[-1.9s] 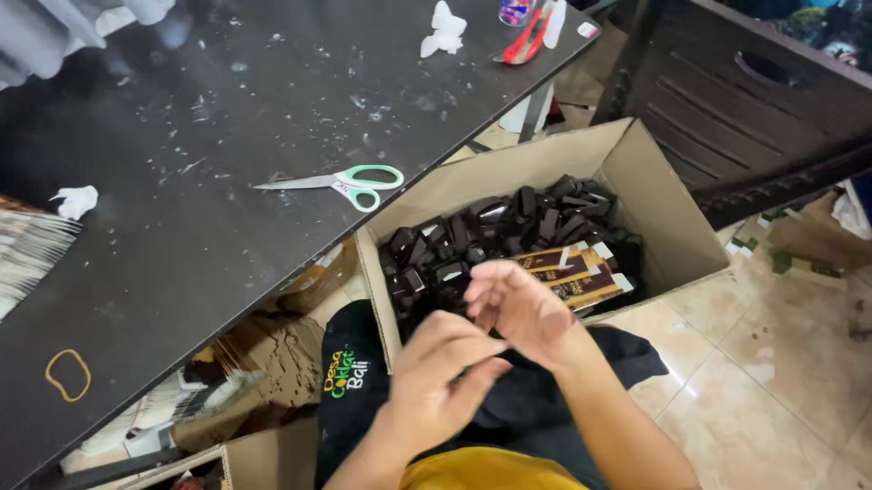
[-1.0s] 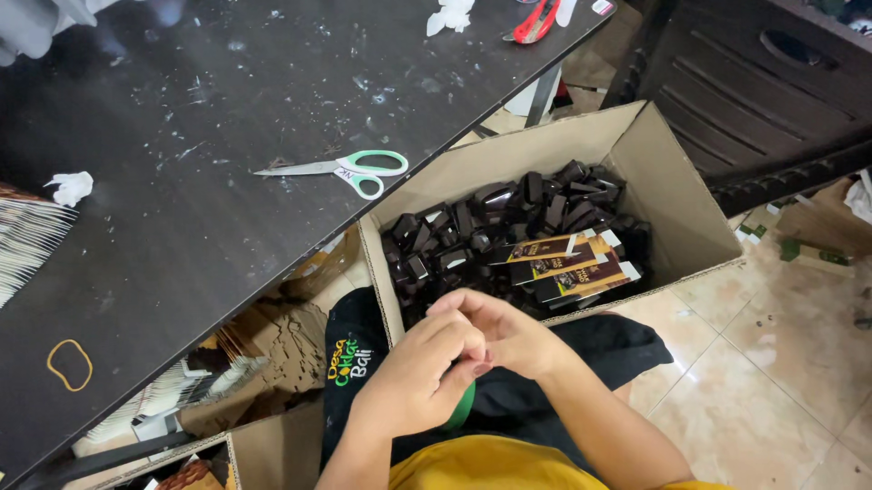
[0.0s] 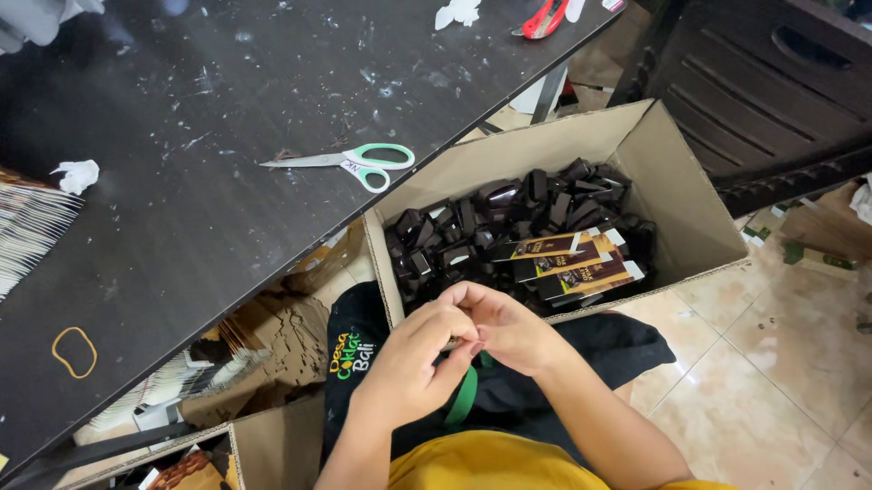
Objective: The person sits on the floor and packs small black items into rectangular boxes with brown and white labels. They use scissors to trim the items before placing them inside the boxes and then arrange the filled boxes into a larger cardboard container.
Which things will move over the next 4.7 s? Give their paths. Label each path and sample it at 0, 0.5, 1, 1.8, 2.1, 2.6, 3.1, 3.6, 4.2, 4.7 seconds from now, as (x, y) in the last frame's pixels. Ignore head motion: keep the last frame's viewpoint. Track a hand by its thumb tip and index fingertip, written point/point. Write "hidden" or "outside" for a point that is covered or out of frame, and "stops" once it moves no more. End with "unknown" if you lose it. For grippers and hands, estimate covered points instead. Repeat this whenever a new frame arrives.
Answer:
brown and gold printed carton: (544, 246) (544, 246) (544, 246) (544, 246) (544, 246) (540, 242) (466, 251) (490, 241) (482, 211) (443, 253)
left hand: (474, 341)/(466, 343) (470, 340)/(465, 345) (468, 343)/(459, 348) (465, 345)/(458, 349) (446, 311)/(445, 323) (396, 303)/(402, 322) (406, 306)/(432, 242) (430, 281)/(427, 282) (428, 271)/(426, 276) (413, 288)/(409, 281)
right hand: (473, 336)/(442, 308) (467, 345)/(448, 330) (468, 349)/(442, 328) (465, 349)/(443, 327) (462, 269)/(452, 285) (537, 222)/(551, 241) (434, 316)/(457, 250) (546, 176)/(535, 170) (554, 222)/(558, 215) (542, 201)/(553, 191)

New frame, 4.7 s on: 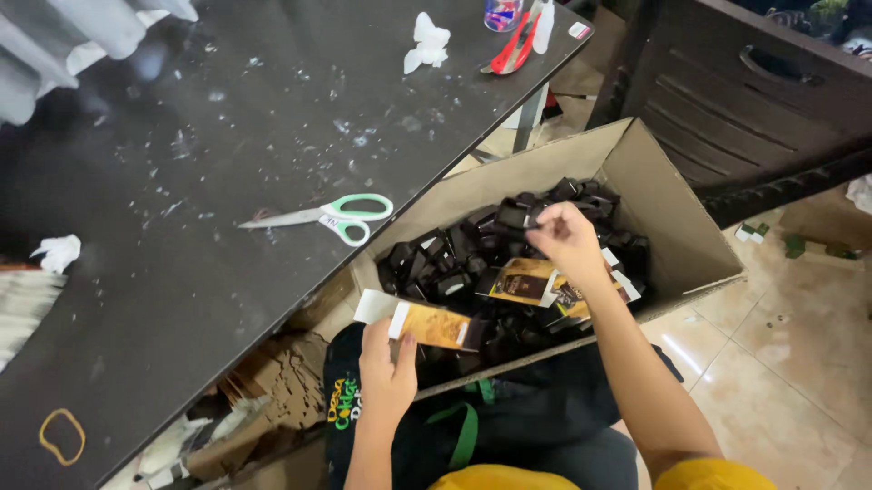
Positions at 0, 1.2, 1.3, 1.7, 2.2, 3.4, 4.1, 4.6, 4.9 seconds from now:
brown and gold printed carton: (425, 324) (411, 353) (413, 357) (434, 360) (437, 346) (432, 366) (313, 437) (361, 439) (366, 433)
black plastic insert: (518, 218) (474, 392) (475, 402) (478, 418) (480, 419) (469, 359) (433, 390) (469, 429) (471, 437)
left hand: (407, 336)/(403, 328) (436, 361)/(437, 358) (437, 363)/(439, 354) (433, 370)/(444, 358) (433, 371)/(445, 374) (496, 441)/(366, 378) (396, 428)/(275, 389) (454, 438)/(323, 373) (456, 439)/(325, 374)
right hand: (530, 234)/(540, 224) (451, 333)/(456, 335) (450, 342)/(457, 347) (450, 372)/(453, 389) (454, 362)/(459, 385) (453, 384)/(465, 314) (453, 407)/(464, 387) (458, 381)/(452, 373) (467, 381)/(468, 390)

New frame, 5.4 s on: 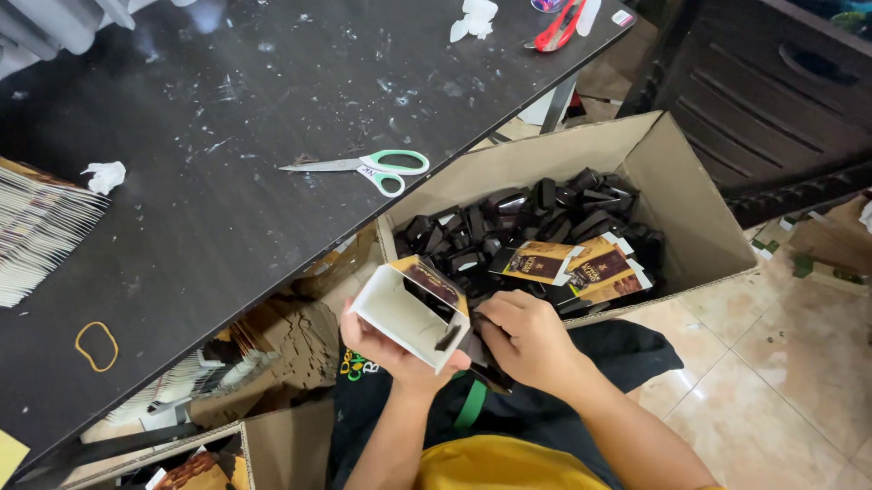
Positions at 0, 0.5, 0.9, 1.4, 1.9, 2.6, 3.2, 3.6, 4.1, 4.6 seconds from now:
brown and gold printed carton: (411, 312) (382, 290) (443, 311) (452, 269) (446, 285) (456, 272) (470, 270) (466, 271) (467, 272) (474, 266)
black plastic insert: (488, 359) (466, 339) (518, 320) (471, 315) (481, 321) (473, 325) (467, 341) (473, 345) (472, 349) (481, 350)
left hand: (478, 360)/(353, 301) (403, 344)/(310, 289) (428, 378)/(424, 252) (465, 306)/(435, 290) (460, 302)/(463, 299) (460, 308)/(461, 312) (450, 320)/(463, 323) (454, 318)/(477, 305) (457, 324)/(472, 322) (455, 326)/(477, 322)
right hand: (483, 322)/(471, 314) (480, 360)/(486, 355) (520, 268)/(518, 276) (505, 275)/(515, 291) (500, 285)/(525, 290) (485, 290)/(487, 293) (482, 327)/(479, 321) (486, 315)/(488, 319) (483, 329)/(482, 331) (488, 324)/(490, 330)

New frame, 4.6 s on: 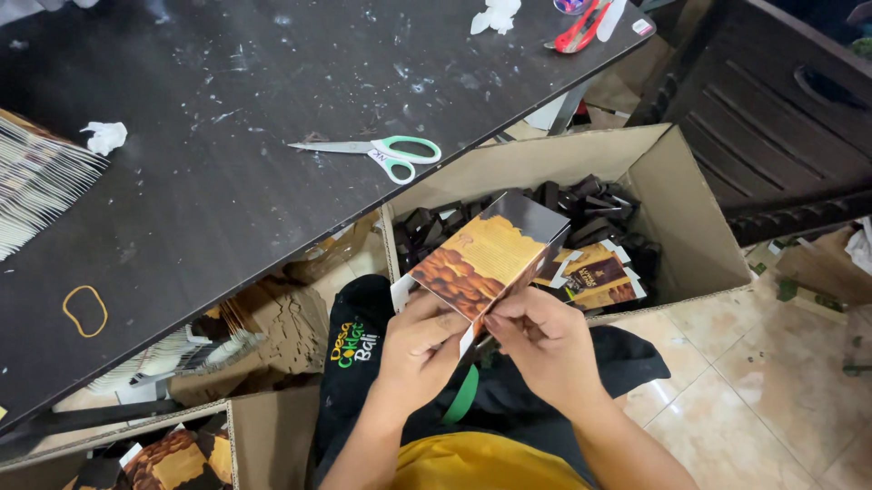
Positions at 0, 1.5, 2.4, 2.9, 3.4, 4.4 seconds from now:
brown and gold printed carton: (556, 269) (529, 254) (495, 252) (462, 265) (487, 252) (468, 263)
black plastic insert: hidden hidden hidden hidden (498, 233) (496, 353)
left hand: (461, 318)/(485, 315) (218, 401)/(171, 377) (448, 306)/(472, 257) (467, 293)/(457, 291) (478, 302)/(484, 306) (517, 368)/(511, 304)
right hand: (494, 318)/(495, 324) (526, 258)/(548, 259) (465, 315)/(484, 249) (474, 309)/(465, 260) (490, 242)/(499, 233) (501, 372)/(465, 321)

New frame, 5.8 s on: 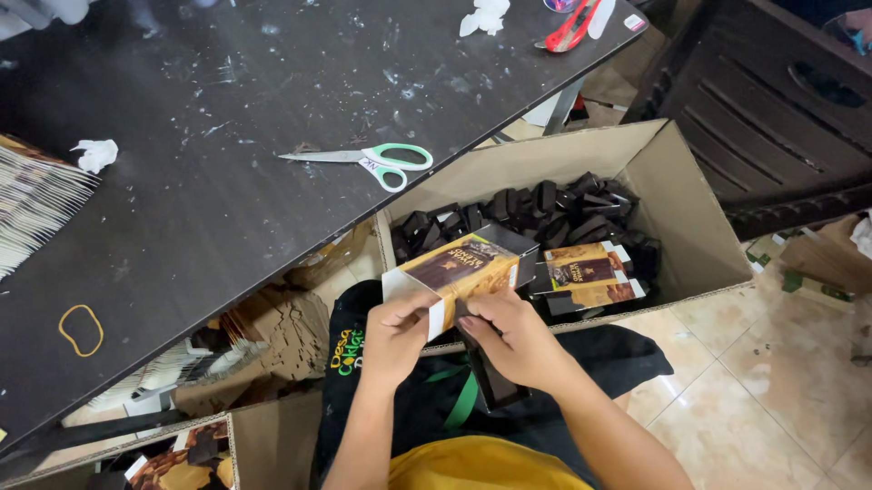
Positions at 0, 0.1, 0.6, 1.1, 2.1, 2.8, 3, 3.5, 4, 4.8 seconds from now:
brown and gold printed carton: (461, 275) (459, 275) (458, 268) (458, 264) (452, 283) (450, 314) (427, 303) (401, 303) (359, 292) (447, 304)
black plastic insert: (496, 374) (495, 375) (491, 342) (496, 359) (500, 307) (490, 299) (487, 296) (480, 337) (452, 330) (495, 347)
left hand: (444, 312)/(449, 301) (447, 318)/(454, 307) (448, 320)/(462, 305) (451, 317)/(468, 307) (452, 330)/(454, 308) (488, 389)/(407, 293) (460, 325)/(393, 290) (449, 330)/(358, 274) (436, 356)/(335, 273) (397, 360)/(427, 270)
right hand: (467, 318)/(473, 331) (466, 323)/(472, 336) (468, 319)/(469, 330) (475, 310)/(473, 322) (483, 313)/(476, 259) (462, 409)/(474, 283) (477, 422)/(517, 315) (516, 352)/(511, 309) (478, 351)/(472, 320) (489, 306)/(497, 306)

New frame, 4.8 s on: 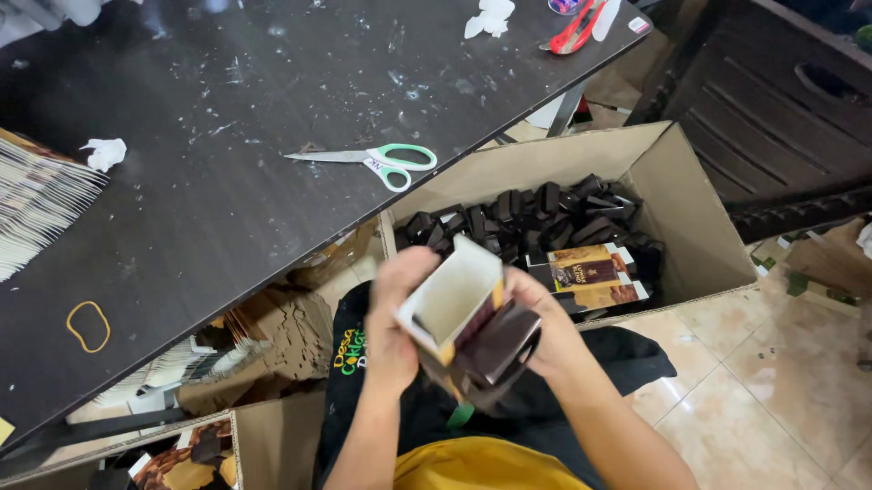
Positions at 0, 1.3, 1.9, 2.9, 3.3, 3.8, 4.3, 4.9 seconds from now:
brown and gold printed carton: (452, 302) (465, 283) (487, 266) (487, 261) (487, 268) (432, 305) (283, 348) (413, 356)
black plastic insert: (500, 346) (468, 326) (477, 341) (490, 346) (489, 353) (463, 370) (384, 327) (463, 381)
left hand: (404, 356)/(433, 268) (463, 308)/(465, 300) (464, 318)/(462, 330) (456, 327)/(474, 329) (460, 329)/(471, 328) (406, 347)/(413, 355) (279, 414)/(291, 401) (377, 416)/(363, 337)
right hand: (494, 305)/(502, 305) (488, 289)/(486, 292) (480, 324)/(476, 322) (500, 314)/(513, 310) (494, 336)/(499, 323) (507, 313)/(467, 278) (474, 336)/(463, 271) (459, 388)/(457, 286)

